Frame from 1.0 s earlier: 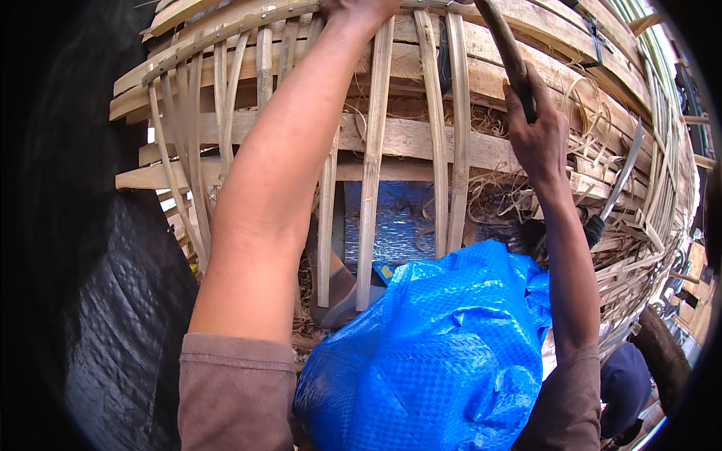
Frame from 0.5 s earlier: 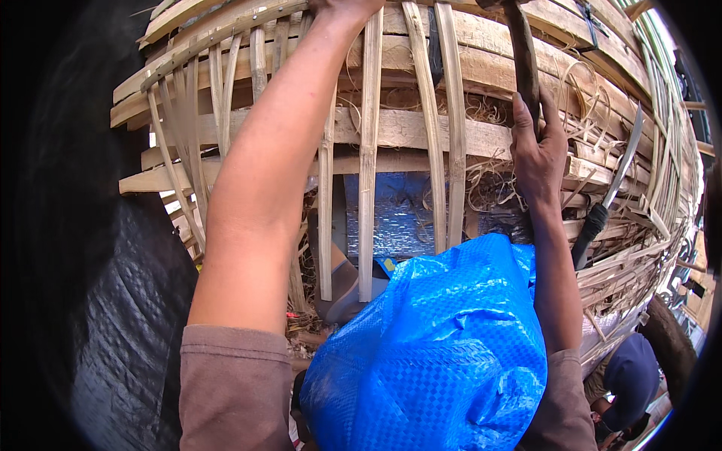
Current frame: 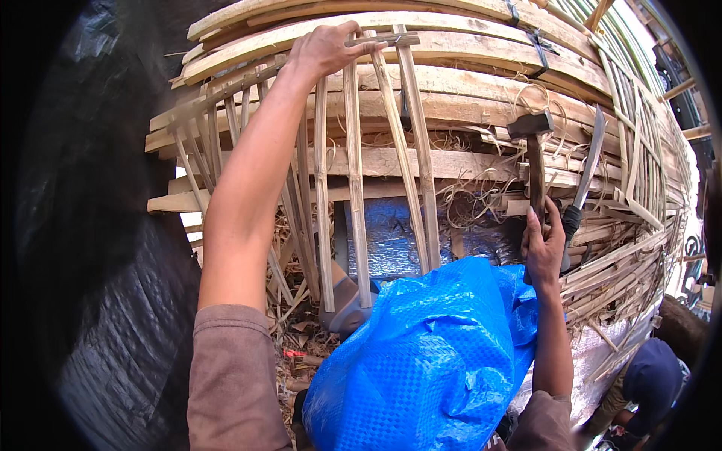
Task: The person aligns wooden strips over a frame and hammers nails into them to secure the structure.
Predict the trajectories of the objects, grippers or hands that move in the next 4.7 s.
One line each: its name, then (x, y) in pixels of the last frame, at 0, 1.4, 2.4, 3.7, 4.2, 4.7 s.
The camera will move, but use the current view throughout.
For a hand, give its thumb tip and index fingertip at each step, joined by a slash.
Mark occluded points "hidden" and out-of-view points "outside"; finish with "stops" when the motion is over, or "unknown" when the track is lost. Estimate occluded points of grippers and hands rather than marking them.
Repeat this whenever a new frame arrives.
hammer with wooden handle: (536, 171) (550, 239) (589, 180) (564, 165) stops
slatted bamboo strip frame: (319, 152) (53, 301) (87, 259) (263, 122) (319, 114) (362, 100)
right hand: (529, 212)/(534, 196) (533, 258)/(536, 242) (572, 211)/(592, 189) (311, 239)/(292, 161) (342, 265)/(349, 88) (379, 185)/(382, 134)

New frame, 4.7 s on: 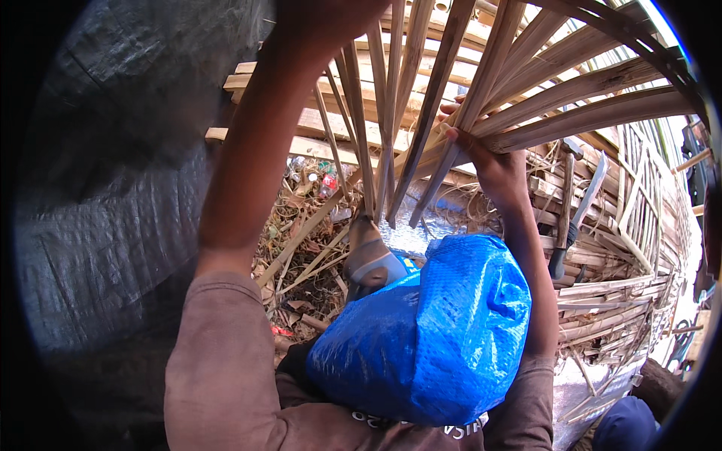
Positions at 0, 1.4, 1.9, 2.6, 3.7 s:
slatted bamboo strip frame: (429, 96) (402, 99) (400, 104) (397, 104) (395, 83)
right hand: (446, 131)/(451, 107) (479, 78)/(470, 88) (474, 73)/(475, 88) (438, 153)/(444, 150) (496, 358)/(506, 352)

